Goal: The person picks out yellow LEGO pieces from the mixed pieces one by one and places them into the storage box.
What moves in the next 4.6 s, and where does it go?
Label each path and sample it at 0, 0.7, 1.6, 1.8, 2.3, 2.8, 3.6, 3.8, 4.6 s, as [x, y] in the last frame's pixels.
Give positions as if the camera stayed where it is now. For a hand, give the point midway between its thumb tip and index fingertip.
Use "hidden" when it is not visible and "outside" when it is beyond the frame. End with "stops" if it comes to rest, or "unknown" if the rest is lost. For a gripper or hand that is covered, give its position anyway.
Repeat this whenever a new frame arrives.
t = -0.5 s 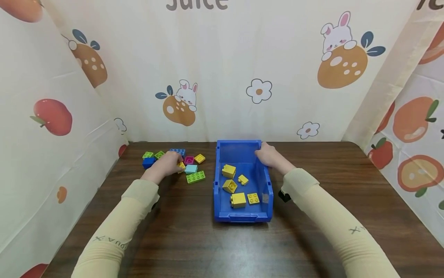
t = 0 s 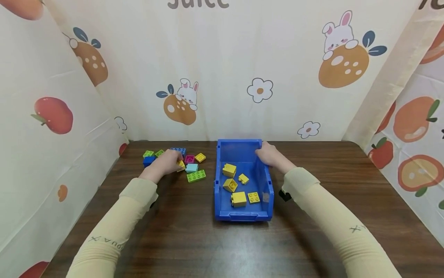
flat yellow square LEGO piece: [181, 165] [189, 161] [207, 153] [214, 154] [231, 159] [244, 158] [245, 158] [245, 162] [245, 167]
left hand: [181, 166] [189, 162] [208, 155] [216, 155] [232, 164] [246, 160] [248, 160] [248, 162] [248, 166]

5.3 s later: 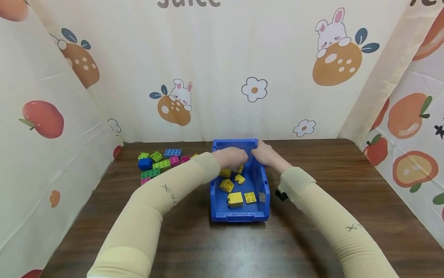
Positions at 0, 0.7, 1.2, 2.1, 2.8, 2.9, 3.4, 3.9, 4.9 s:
left hand: [243, 169] [242, 165] [243, 160] [208, 142] [199, 154] stops

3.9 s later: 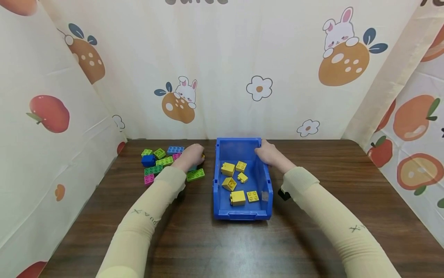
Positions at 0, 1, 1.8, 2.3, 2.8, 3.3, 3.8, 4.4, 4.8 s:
flat yellow square LEGO piece: [203, 156] [201, 153] [204, 148] [210, 146] [222, 149] [236, 158] [245, 164] [248, 174] [247, 178]
left hand: [203, 157] [201, 154] [205, 149] [213, 147] [226, 149] [240, 159] [248, 164] [252, 173] [252, 178]

